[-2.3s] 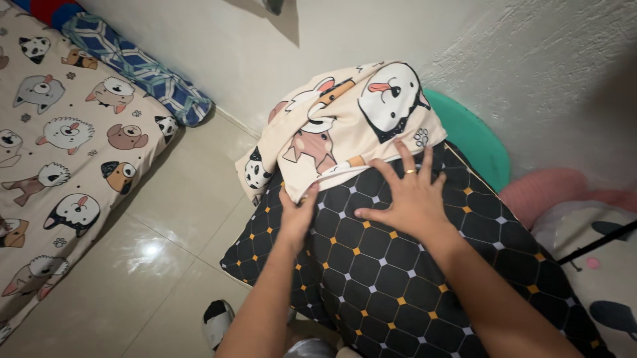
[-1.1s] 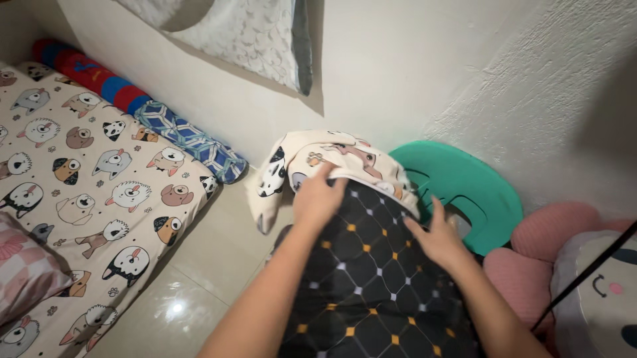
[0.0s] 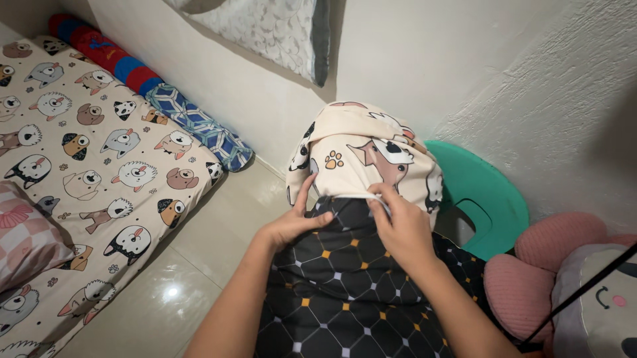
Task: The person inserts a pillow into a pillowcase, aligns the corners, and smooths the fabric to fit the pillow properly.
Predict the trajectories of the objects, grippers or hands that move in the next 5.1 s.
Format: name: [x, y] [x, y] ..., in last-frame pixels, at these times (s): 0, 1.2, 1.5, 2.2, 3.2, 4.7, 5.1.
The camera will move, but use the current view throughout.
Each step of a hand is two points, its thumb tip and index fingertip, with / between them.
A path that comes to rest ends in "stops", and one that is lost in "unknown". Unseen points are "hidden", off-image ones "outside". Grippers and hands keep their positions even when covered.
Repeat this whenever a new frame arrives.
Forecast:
black diamond-patterned pillow: [353, 268] [174, 229] [95, 294] outside [282, 239] [331, 274] [313, 275]
cream dog-print pillowcase: [363, 154] [355, 87] [300, 107] [253, 171] [210, 84] [314, 130] [309, 136]
left hand: [335, 218]/[315, 172] [304, 141]/[315, 109] [217, 156]/[213, 116] [181, 223]/[186, 198] [213, 131]/[208, 136] [289, 176]/[281, 160] [254, 170]/[252, 153]
right hand: [373, 200]/[375, 192] [400, 85]/[437, 35] [380, 75]/[379, 67] [270, 125]/[262, 104] [311, 129]/[307, 117] [318, 208]/[326, 190] [318, 215]/[321, 210]

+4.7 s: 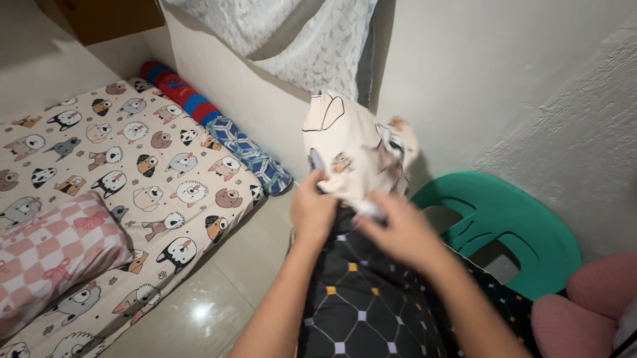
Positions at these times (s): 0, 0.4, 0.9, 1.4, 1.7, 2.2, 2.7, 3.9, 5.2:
black diamond-patterned pillow: [366, 283] [349, 284] [361, 288] [358, 296] [359, 300] [327, 301] [327, 312] [376, 261] [441, 295]
cream dog-print pillowcase: [358, 154] [353, 159] [355, 173] [351, 185] [353, 189] [263, 235] [255, 255] [314, 124] [352, 198]
left hand: [333, 192]/[327, 179] [305, 184]/[303, 172] [348, 175]/[328, 152] [337, 163]/[316, 150] [334, 176]/[333, 168] [325, 231]/[319, 221] [303, 246]/[291, 229] [319, 157]/[314, 131] [446, 214]/[435, 230]
right hand: [358, 220]/[366, 206] [357, 228]/[360, 225] [366, 201]/[370, 207] [371, 190]/[364, 181] [373, 193]/[374, 191] [329, 249]/[335, 233] [340, 269]/[376, 242] [396, 243]/[406, 227] [385, 218]/[385, 199]

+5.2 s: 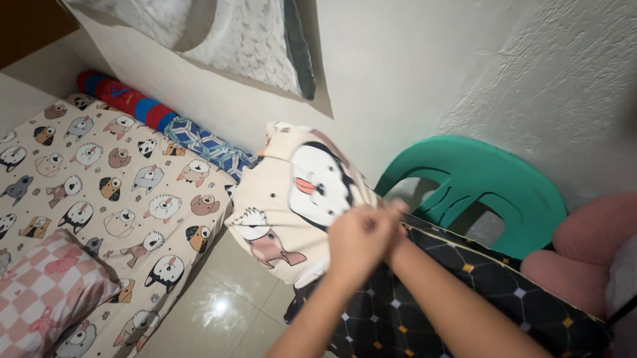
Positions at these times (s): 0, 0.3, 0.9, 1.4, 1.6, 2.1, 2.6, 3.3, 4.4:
black diamond-patterned pillow: [408, 288] [398, 275] [388, 275] [390, 271] [385, 272] [382, 272] [386, 273] [382, 273] [394, 282]
cream dog-print pillowcase: [299, 199] [289, 180] [292, 184] [310, 193] [308, 191] [299, 186] [301, 190] [310, 186] [325, 196]
left hand: [394, 205]/[388, 222] [331, 202]/[322, 167] [328, 204]/[318, 185] [314, 183]/[308, 183] [320, 189]/[317, 187] [323, 195]/[323, 191] [330, 194]/[326, 193] [335, 208]/[336, 205] [323, 183]/[322, 179]
right hand: [345, 209]/[343, 187] [362, 203]/[354, 187] [349, 203]/[335, 190] [351, 198]/[350, 193] [336, 144]/[345, 135] [322, 134]/[328, 128] [360, 137]/[362, 136] [358, 150]/[358, 151] [377, 200]/[376, 201]

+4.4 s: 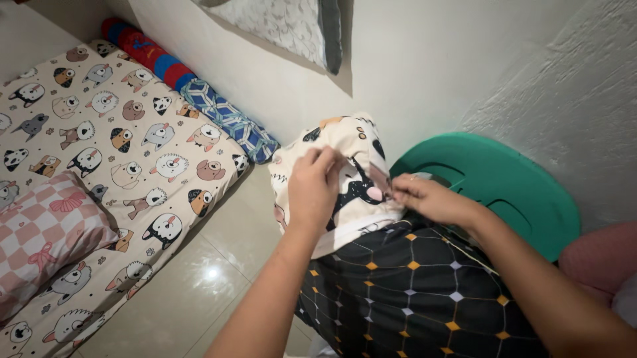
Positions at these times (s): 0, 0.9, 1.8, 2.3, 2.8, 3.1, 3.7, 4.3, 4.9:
black diamond-patterned pillow: [398, 278] [383, 278] [407, 290] [398, 275] [403, 279] [403, 288] [395, 262] [388, 280] [380, 261]
cream dog-print pillowcase: [338, 179] [332, 187] [347, 182] [339, 166] [344, 170] [356, 166] [334, 139] [350, 165] [340, 155]
left hand: [339, 164]/[339, 160] [345, 171]/[330, 149] [334, 196]/[329, 179] [347, 231]/[342, 222] [357, 236]/[354, 227] [333, 239]/[329, 227] [353, 164]/[349, 155] [358, 240]/[353, 231] [306, 213]/[299, 205]
right hand: [392, 192]/[390, 193] [374, 154]/[364, 154] [412, 224]/[411, 223] [367, 224]/[370, 211] [361, 241]/[361, 217] [377, 260]/[380, 240] [368, 204]/[374, 158] [373, 243]/[388, 232] [386, 220]/[396, 197]

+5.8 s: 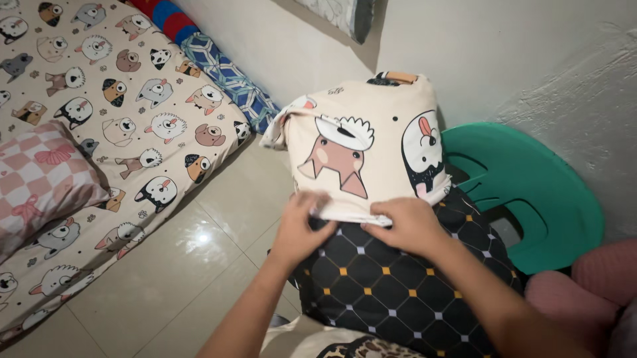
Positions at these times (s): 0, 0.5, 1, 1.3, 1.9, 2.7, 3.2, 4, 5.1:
black diamond-patterned pillow: [393, 259] [377, 241] [358, 250] [299, 248] [358, 249] [349, 246] [350, 232] [369, 219] [329, 237]
cream dog-print pillowcase: [363, 147] [356, 122] [363, 74] [349, 44] [411, 83] [406, 87] [394, 83] [401, 77] [353, 120]
left hand: [332, 222]/[317, 197] [334, 171]/[309, 151] [340, 140]/[314, 117] [368, 158]/[359, 122] [369, 170]/[380, 146] [367, 131]/[370, 129] [368, 132]/[368, 120] [373, 128]/[373, 112] [319, 174]/[341, 134]
right hand: [365, 227]/[376, 217] [358, 167]/[363, 158] [344, 158]/[351, 138] [367, 99]/[373, 105] [411, 166]/[426, 129] [389, 170]/[428, 150] [376, 151]/[409, 139] [393, 141]/[412, 136] [352, 215]/[349, 216]

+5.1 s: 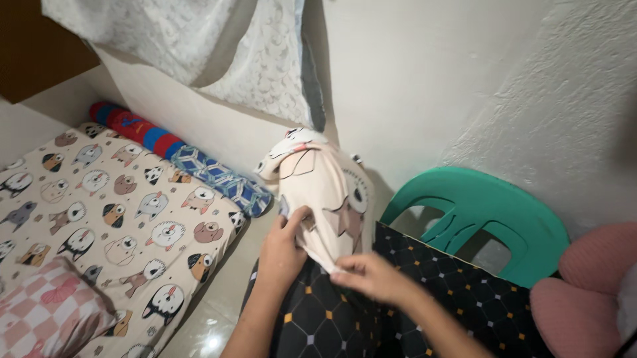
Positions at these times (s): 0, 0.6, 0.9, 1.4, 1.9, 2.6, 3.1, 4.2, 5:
black diamond-patterned pillow: [323, 293] [321, 300] [321, 305] [319, 309] [325, 319] [327, 330] [333, 334] [325, 331] [318, 331]
cream dog-print pillowcase: [320, 194] [303, 195] [307, 190] [299, 190] [315, 206] [342, 190] [357, 187] [330, 201] [319, 194]
left hand: [303, 242]/[312, 207] [306, 247]/[318, 204] [305, 241]/[319, 205] [312, 217]/[295, 194] [325, 230]/[319, 213] [359, 243]/[353, 217] [375, 254]/[371, 223] [329, 271]/[331, 235] [287, 216]/[297, 217]
right hand: [340, 270]/[339, 271] [347, 207]/[347, 203] [345, 245]/[340, 238] [326, 221]/[332, 219] [334, 183]/[342, 175] [395, 122]/[397, 123] [371, 104]/[372, 109] [364, 194]/[363, 192] [307, 308]/[332, 247]

